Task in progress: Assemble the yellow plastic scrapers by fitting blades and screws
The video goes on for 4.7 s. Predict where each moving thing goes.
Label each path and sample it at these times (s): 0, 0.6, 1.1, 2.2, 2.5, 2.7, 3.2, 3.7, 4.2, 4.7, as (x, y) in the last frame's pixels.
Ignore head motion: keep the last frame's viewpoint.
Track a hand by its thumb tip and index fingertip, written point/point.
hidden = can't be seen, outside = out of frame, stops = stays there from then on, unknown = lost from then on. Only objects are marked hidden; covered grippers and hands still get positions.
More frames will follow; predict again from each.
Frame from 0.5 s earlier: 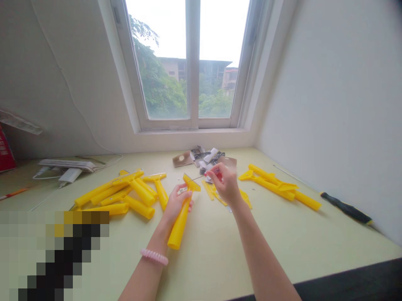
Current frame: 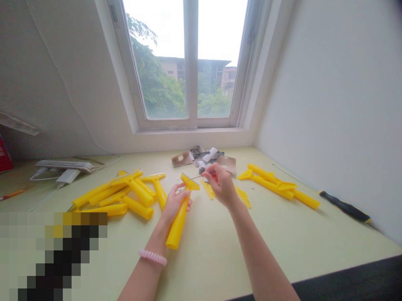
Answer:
yellow plastic scraper: (179, 217) (180, 217) (174, 208) (145, 204) stops
small thin screwdriver: (203, 175) (203, 175) (216, 165) (201, 187) hidden hidden hidden hidden hidden (202, 188)
yellow plastic scraper handle: (266, 184) (266, 184) (266, 184) (266, 184) (266, 184) (265, 180) (263, 176) (224, 185) (215, 188) (229, 176)
left hand: (191, 191)/(186, 185) (191, 190)/(186, 184) (176, 180)/(171, 173) (173, 186)/(171, 182) (204, 192)/(207, 187) (206, 195)/(211, 191) (202, 196)/(208, 194) (195, 189)/(198, 183) (193, 190)/(196, 190) (189, 191)/(191, 190)
right hand: (206, 174)/(207, 175) (207, 172)/(209, 175) (220, 165)/(217, 163) (208, 180)/(207, 178) (253, 180)/(253, 176) (262, 185)/(265, 182) (256, 180)/(258, 181) (222, 191)/(223, 188) (216, 191)/(215, 189) (224, 181)/(225, 181)

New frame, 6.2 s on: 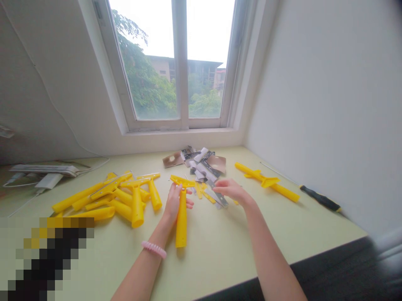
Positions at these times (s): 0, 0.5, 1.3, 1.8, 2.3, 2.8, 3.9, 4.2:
yellow plastic scraper handle: (182, 214) (183, 217) (183, 225) (183, 227) (181, 227) (181, 229) (180, 237) (178, 240)
metal scraper blade: (217, 193) (211, 186) (215, 191) (205, 188) (200, 188) (196, 186) (192, 187) (188, 188)
left hand: (184, 184)/(184, 184) (188, 186)/(188, 183) (195, 189)/(198, 186) (199, 194)/(203, 190) (197, 193)/(202, 190) (197, 194)/(202, 190) (195, 191)/(198, 190) (192, 190)/(195, 192)
right hand: (215, 189)/(216, 192) (211, 182)/(211, 184) (211, 176)/(214, 178) (205, 181)/(208, 180) (200, 187)/(200, 184) (198, 186)/(197, 187) (195, 187)/(197, 193) (193, 189)/(193, 195)

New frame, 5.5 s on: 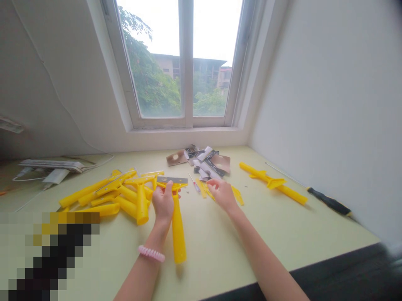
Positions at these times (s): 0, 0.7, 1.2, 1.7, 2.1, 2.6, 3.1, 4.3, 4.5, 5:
yellow plastic scraper handle: (178, 226) (179, 229) (179, 231) (180, 235) (180, 236) (183, 235) (185, 239) (185, 237) (185, 231) (182, 223)
metal scraper blade: (172, 180) (180, 182) (182, 183) (188, 186) (182, 182) hidden hidden hidden (189, 183) (173, 179)
yellow plastic clamp plate: (202, 188) (202, 186) (206, 177) (198, 176) (191, 186) (189, 188) (186, 191) (193, 191) (189, 188) (173, 184)
left hand: (172, 181)/(173, 183) (179, 183)/(180, 186) (181, 184)/(182, 185) (188, 186)/(188, 189) (189, 187)/(192, 185) (181, 182)/(191, 188) (178, 185)/(181, 187) (197, 191)/(197, 192) (190, 188)/(189, 190) (179, 183)/(177, 186)
right hand: (208, 185)/(205, 184) (206, 190)/(206, 192) (212, 183)/(209, 183) (202, 182)/(199, 184) (198, 190)/(191, 188) (197, 191)/(192, 191) (196, 194)/(190, 188) (197, 190)/(195, 185) (203, 184)/(199, 182) (188, 188)/(187, 189)

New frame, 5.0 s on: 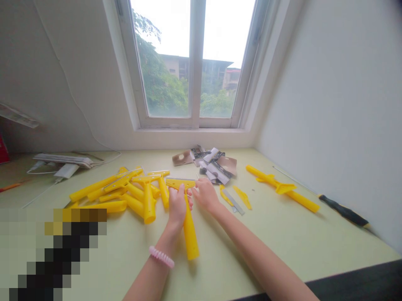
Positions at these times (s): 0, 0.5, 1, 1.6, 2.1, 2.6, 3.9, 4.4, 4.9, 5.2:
yellow plastic scraper handle: (189, 224) (190, 226) (191, 237) (190, 238) (186, 222) (184, 219) (189, 230) (187, 227) (184, 221) (184, 223)
metal scraper blade: (180, 179) (188, 179) hidden hidden (176, 177) (173, 178) (189, 181) (186, 180) (177, 178) (182, 178)
yellow plastic clamp plate: (180, 184) (188, 184) (197, 192) (197, 193) (176, 182) (173, 183) (188, 186) (186, 185) (177, 182) (182, 183)
left hand: (186, 183)/(184, 186) (192, 184)/(190, 186) (205, 193)/(203, 190) (206, 195)/(204, 190) (182, 182)/(179, 186) (179, 183)/(176, 186) (196, 187)/(193, 189) (190, 185)/(187, 187) (183, 182)/(180, 185) (186, 184)/(184, 185)
right hand: (194, 188)/(193, 190) (201, 180)/(198, 181) (197, 189)/(196, 188) (198, 192)/(197, 190) (205, 185)/(201, 186) (190, 185)/(188, 186) (201, 191)/(199, 191) (204, 182)/(202, 181) (196, 191)/(194, 194) (203, 186)/(200, 187)

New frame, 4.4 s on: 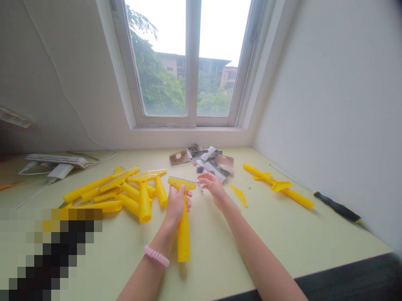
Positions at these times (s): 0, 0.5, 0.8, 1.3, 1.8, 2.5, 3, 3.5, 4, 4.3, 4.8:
yellow plastic scraper handle: (183, 226) (180, 220) (180, 222) (181, 230) (181, 231) (178, 226) (180, 222) (179, 237) (180, 237) (178, 238) (177, 208)
metal scraper blade: (182, 179) (173, 177) (178, 177) (195, 182) (195, 184) (187, 181) hidden hidden hidden hidden hidden
yellow plastic clamp plate: (182, 184) (173, 181) (178, 182) (194, 187) (194, 189) (186, 185) (194, 187) (196, 186) (197, 185) (197, 185) hidden
left hand: (186, 184)/(183, 186) (179, 181)/(176, 184) (182, 182)/(181, 184) (195, 187)/(195, 190) (197, 189)/(196, 191) (189, 185)/(188, 187) (189, 184)/(185, 184) (200, 202)/(204, 186) (194, 202)/(204, 186) (193, 202)/(201, 187) (182, 182)/(177, 171)
right hand: (201, 180)/(199, 179) (192, 190)/(191, 193) (200, 184)/(196, 186) (203, 184)/(199, 183) (202, 183)/(198, 183) (199, 182)/(196, 186) (202, 188)/(204, 192) (205, 186)/(203, 189) (206, 185)/(204, 189) (204, 184)/(206, 188) (195, 179)/(192, 178)

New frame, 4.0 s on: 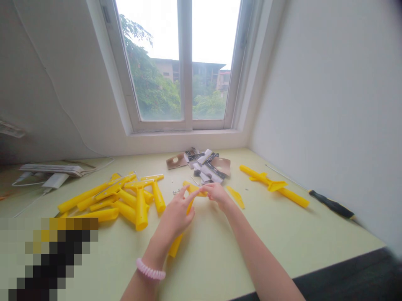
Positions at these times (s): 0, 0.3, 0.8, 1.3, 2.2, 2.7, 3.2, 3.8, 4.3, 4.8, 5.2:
yellow plastic scraper handle: (177, 242) (176, 243) (173, 213) (172, 212) (174, 217) stops
left hand: (191, 206)/(201, 190) (190, 206)/(198, 191) (178, 187)/(173, 176) (177, 186)/(170, 176) (182, 190)/(178, 179) (183, 190)/(178, 178) (183, 189)/(179, 180) (178, 188)/(172, 180) (182, 190)/(176, 181) stops
right hand: (202, 188)/(201, 192) (200, 187)/(203, 192) (192, 183)/(189, 182) (196, 192)/(192, 194) (193, 180)/(192, 178) (194, 182)/(192, 179) (194, 182)/(193, 179) (203, 183)/(203, 186) (214, 172)/(211, 173) stops

